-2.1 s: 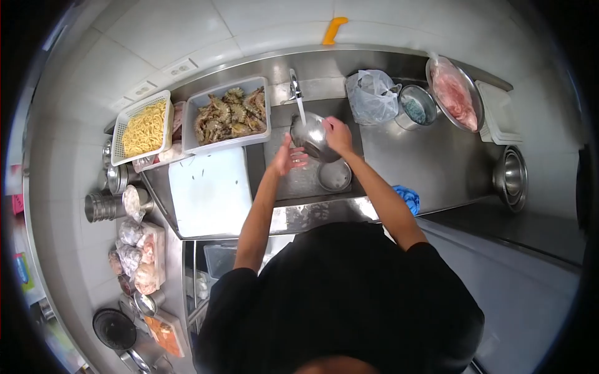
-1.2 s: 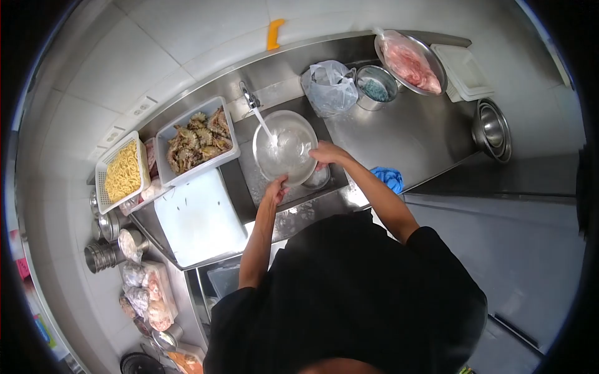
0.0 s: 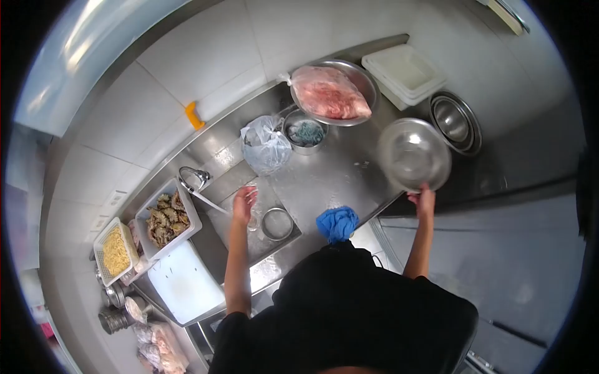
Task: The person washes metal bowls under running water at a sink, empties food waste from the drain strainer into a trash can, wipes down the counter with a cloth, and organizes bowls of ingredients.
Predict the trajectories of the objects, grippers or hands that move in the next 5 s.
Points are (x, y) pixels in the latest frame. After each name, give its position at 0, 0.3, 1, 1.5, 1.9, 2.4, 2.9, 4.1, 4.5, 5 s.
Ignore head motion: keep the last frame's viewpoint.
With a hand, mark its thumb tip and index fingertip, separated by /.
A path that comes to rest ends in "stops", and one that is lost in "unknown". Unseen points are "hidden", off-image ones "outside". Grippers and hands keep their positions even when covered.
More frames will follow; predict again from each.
large steel mixing bowl: (414, 155) (456, 122) (453, 118) stops
plastic tub of shrimp: (168, 219) (168, 219) (168, 219) (167, 220) (172, 223) (202, 268) (280, 223) (372, 157) stops
translucent plastic bag: (266, 144) (266, 144) (266, 144) (266, 144) (266, 144) (266, 144) (266, 144) (263, 146) (261, 147) (271, 157)
left hand: (245, 188)/(251, 188) (296, 163)/(301, 161) (224, 214)/(226, 210) (169, 232)/(177, 233) (177, 241)/(183, 239) (212, 297)/(217, 292) (275, 265)/(285, 258) (269, 228)/(274, 224) (255, 233)/(259, 228) (231, 236)/(236, 230)
right hand: (421, 181)/(415, 179) (455, 134)/(446, 132) (277, 175)/(278, 178) (203, 205)/(204, 206) (187, 222)/(192, 218) (225, 267)/(229, 261) (335, 238)/(331, 225) (274, 140)/(269, 135) (259, 139)/(263, 137) (283, 127)/(283, 130)

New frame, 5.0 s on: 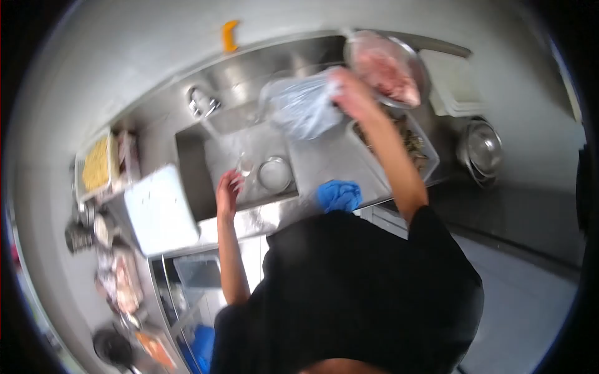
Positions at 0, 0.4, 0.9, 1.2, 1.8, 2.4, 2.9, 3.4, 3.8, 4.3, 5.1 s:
translucent plastic bag: (303, 105) (406, 138) (400, 157) stops
small steel bowl: (275, 174) (275, 174) (276, 175) (248, 172) (258, 168) (260, 164) (258, 161) (245, 167) (244, 163) (247, 150) (259, 167)
blue-green scouring pad: (342, 93) (342, 93) (342, 93) (346, 94) (284, 122) (254, 176) (254, 154) (255, 157) (258, 148) (278, 144) (270, 132)
left hand: (228, 176)/(234, 171) (239, 178)/(238, 179) (261, 176)/(261, 174) (241, 176)/(231, 169) (248, 178)/(237, 166) (241, 174)/(243, 171) (238, 169)/(238, 167) (229, 168)/(227, 167) (229, 167)/(226, 169) (236, 165)/(234, 164) (243, 170)/(244, 166)
right hand: (334, 77)/(332, 80) (436, 118)/(430, 120) (373, 131)/(372, 125) (347, 92)/(347, 81) (281, 112)/(289, 103) (261, 175)/(256, 171) (254, 162)/(251, 157) (260, 168)/(254, 162) (257, 154)/(252, 147) (271, 143)/(272, 142) (267, 141)/(266, 128)

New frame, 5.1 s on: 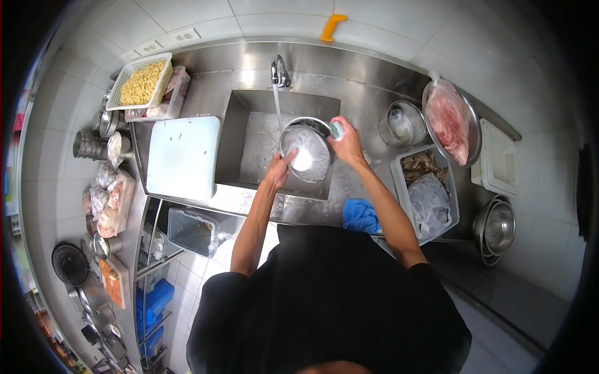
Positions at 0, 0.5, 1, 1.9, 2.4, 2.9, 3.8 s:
small steel bowl: (306, 157) (267, 147) (288, 125) hidden hidden hidden (275, 131)
small steel bowl: (307, 137) (296, 121) (289, 126) (279, 156) (288, 146) (276, 156) (275, 133)
blue-green scouring pad: (336, 130) (329, 114) (322, 124) (291, 142) (271, 148) (286, 166) (294, 165)
left hand: (292, 153)/(293, 149) (262, 155)/(267, 154) (275, 131)/(273, 120) (263, 152)/(261, 152) (266, 152)/(269, 149) (261, 155)/(259, 153) (267, 142)/(262, 143)
right hand: (330, 137)/(334, 124) (316, 121)/(324, 112) (312, 122)/(319, 118) (285, 157)/(282, 150) (276, 158)/(276, 151) (283, 166)/(282, 158) (297, 147)/(288, 148)

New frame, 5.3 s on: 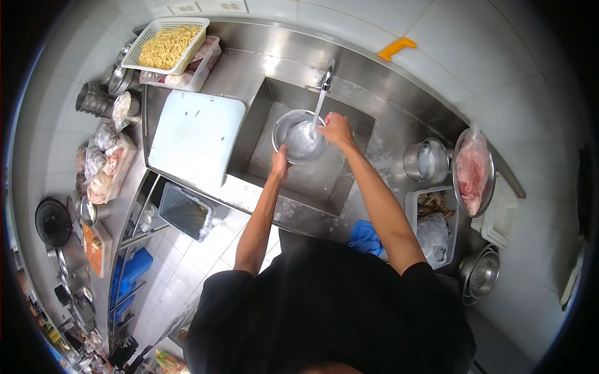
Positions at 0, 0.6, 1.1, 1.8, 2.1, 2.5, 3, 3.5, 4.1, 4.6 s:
small steel bowl: (300, 137) (314, 126) (316, 120) (308, 125) (343, 132) (324, 119) (319, 121) (363, 144) (337, 166) (296, 172)
small steel bowl: (299, 139) (293, 147) (291, 159) (296, 159) (326, 132) (307, 137) (312, 137) (318, 131) (323, 165) (298, 175)
left hand: (287, 144)/(287, 139) (286, 155)/(291, 156) (278, 166)/(268, 162) (289, 157)/(277, 151) (315, 135)/(310, 122) (303, 144)/(306, 148) (298, 144)/(299, 128) (305, 142)/(303, 137) (306, 166)/(300, 146) (279, 192)/(287, 162)
right hand: (323, 128)/(327, 123) (329, 130)/(325, 129) (317, 135)/(308, 135) (327, 124)/(325, 118) (359, 134)/(362, 131) (339, 119)/(344, 119) (335, 124)/(335, 126) (382, 156)/(386, 162) (354, 157)/(353, 155) (314, 98)/(312, 86)

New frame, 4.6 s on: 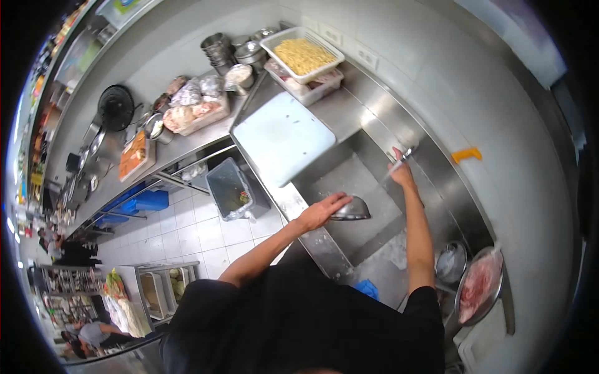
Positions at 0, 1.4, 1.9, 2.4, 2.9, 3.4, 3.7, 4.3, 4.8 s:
small steel bowl: (350, 208) (189, 138) (182, 167) (197, 147) (214, 114) (182, 124) (182, 71) (211, 39) (210, 39)
small steel bowl: (350, 210) (189, 142) (182, 170) (198, 150) (215, 117) (183, 127) (183, 73) (212, 41) (211, 41)
shallow steel dish: (249, 50) (252, 51) (248, 44) (300, 87) (359, 168) (243, 77) (247, 50) stops
left hand: (328, 215)/(349, 196) (180, 154)/(174, 142) (176, 178)/(170, 178) (190, 157)/(187, 156) (203, 126)/(201, 110) (178, 136)/(176, 132) (178, 80)/(184, 79) (206, 40)/(209, 39) (253, 104)/(255, 102)
right hand: (389, 164)/(393, 155) (250, 52)/(258, 53) (247, 43)/(252, 44) (297, 89)/(302, 86) (341, 167)/(338, 167) (246, 72)/(247, 71) (241, 55)/(242, 55) (296, 131)/(297, 129) (294, 122)/(295, 121)

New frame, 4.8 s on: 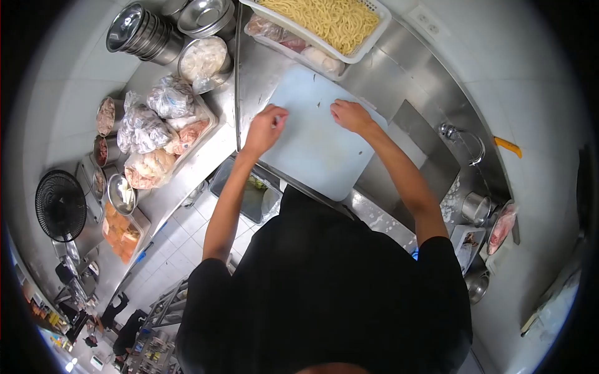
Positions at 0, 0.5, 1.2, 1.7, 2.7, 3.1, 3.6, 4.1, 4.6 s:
round metal drain strainer: hidden hidden hidden hidden hidden (386, 162) (386, 162) (387, 164) (403, 185)
left hand: (283, 118)/(286, 113) (320, 107)/(316, 102) (312, 76)/(307, 74) (314, 83)/(310, 81) (243, 178)/(244, 177) (282, 147)/(282, 145) (288, 146)/(284, 145) (287, 148)/(284, 144) (258, 232)/(257, 228)
right hand: (337, 116)/(338, 114) (337, 115)/(338, 110) (350, 109)/(352, 104) (337, 118)/(340, 115) (370, 154)/(369, 151) (397, 179)/(398, 179) (389, 165)/(397, 163) (392, 167)/(395, 165) (413, 188)/(414, 180)

